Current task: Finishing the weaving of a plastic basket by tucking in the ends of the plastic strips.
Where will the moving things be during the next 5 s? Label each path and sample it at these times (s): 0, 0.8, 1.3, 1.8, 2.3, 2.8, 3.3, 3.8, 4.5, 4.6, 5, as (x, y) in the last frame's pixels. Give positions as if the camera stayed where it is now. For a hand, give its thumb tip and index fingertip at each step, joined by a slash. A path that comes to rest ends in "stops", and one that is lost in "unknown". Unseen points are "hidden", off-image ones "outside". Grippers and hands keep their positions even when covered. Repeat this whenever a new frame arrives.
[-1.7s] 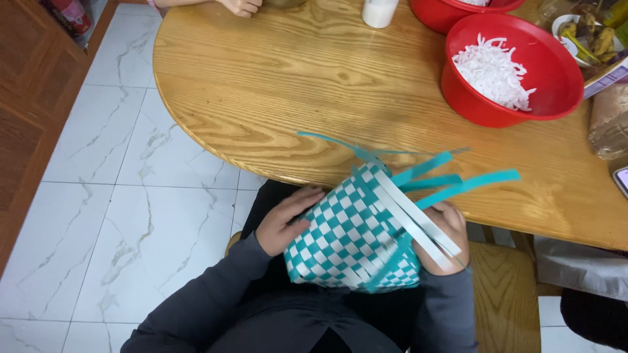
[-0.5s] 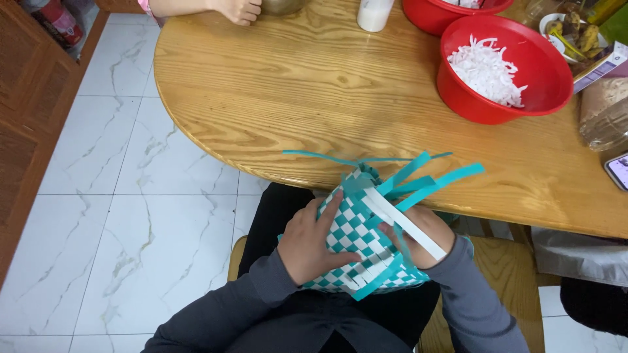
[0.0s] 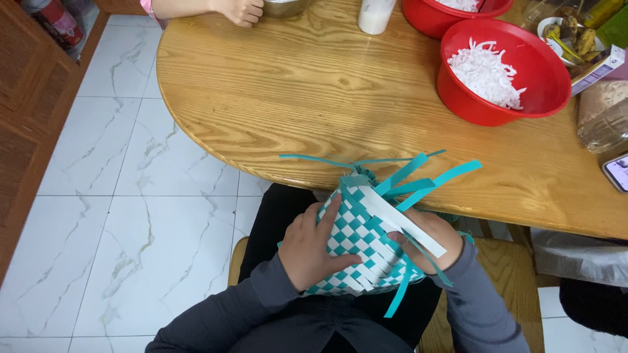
teal and white woven plastic basket: (359, 240) (425, 272) (445, 278) (402, 278) (407, 278) (419, 289) (419, 286) (415, 282) (425, 281) stops
left hand: (361, 261)/(336, 195) (428, 221)/(434, 201) (451, 230)/(463, 206) (384, 210)/(389, 211) (435, 234)/(437, 234) (448, 246)/(449, 238) (443, 230)/(440, 230) (448, 228)/(455, 232) (443, 238)/(450, 234) stops
right hand: (396, 234)/(391, 213) (451, 227)/(456, 204) (464, 235)/(462, 208) (388, 241)/(380, 206) (424, 251)/(431, 225) (444, 272)/(452, 239) (456, 263)/(460, 228) (447, 232)/(459, 216) (481, 243)/(465, 207) (483, 239)/(466, 198) (461, 234)/(460, 195)

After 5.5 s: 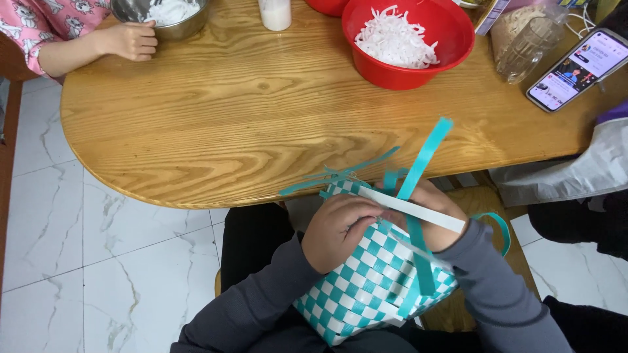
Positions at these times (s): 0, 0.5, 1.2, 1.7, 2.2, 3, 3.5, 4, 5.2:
teal and white woven plastic basket: (371, 270) (366, 269) (364, 269) (361, 269) (360, 267) stops
left hand: (375, 216)/(384, 211) (379, 221)/(383, 223) (376, 223)/(377, 222) (367, 218)/(365, 217) (367, 216)/(364, 215) (367, 203)/(376, 207) (359, 201)/(379, 214) (372, 220)/(382, 208) (360, 217)/(376, 195)
right hand: (385, 213)/(376, 196) (380, 208)/(379, 187) (396, 223)/(390, 169) (386, 231)/(400, 165) (390, 215)/(395, 177) (377, 202)/(383, 189) (389, 197)/(385, 186) (384, 223)/(377, 189) (378, 212)/(377, 196)

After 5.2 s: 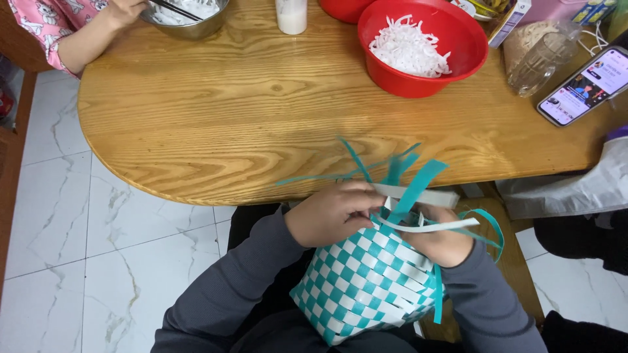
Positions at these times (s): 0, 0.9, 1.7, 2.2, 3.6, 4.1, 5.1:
left hand: (374, 220)/(391, 199) (373, 199)/(377, 193) (367, 210)/(381, 220) (380, 215)/(391, 225) (386, 224)/(371, 221) (394, 243)/(388, 231) (387, 233)/(385, 232)
right hand: (391, 216)/(390, 200) (390, 218)/(397, 211) (391, 231)/(396, 226) (384, 212)/(392, 216) (390, 238)/(401, 222) (394, 231)/(394, 221) (391, 238)/(386, 231)

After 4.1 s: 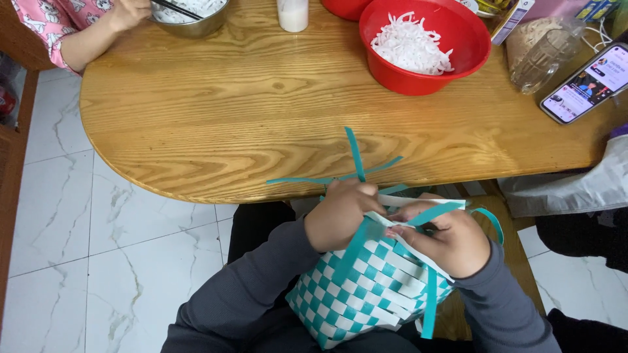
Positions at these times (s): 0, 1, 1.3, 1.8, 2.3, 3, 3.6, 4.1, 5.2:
left hand: (395, 241)/(389, 229) (388, 231)/(386, 231) (385, 229)/(380, 225) (388, 226)/(352, 224) (385, 214)/(364, 218) (360, 205)/(348, 215) (386, 215)/(354, 221) (385, 211)/(379, 203) (383, 217)/(375, 219)
right hand: (395, 229)/(395, 220) (392, 237)/(387, 229) (397, 244)/(397, 239) (405, 233)/(410, 224) (407, 244)/(413, 254) (406, 236)/(411, 234) (416, 236)/(403, 224) (419, 244)/(406, 221) (409, 242)/(400, 219)

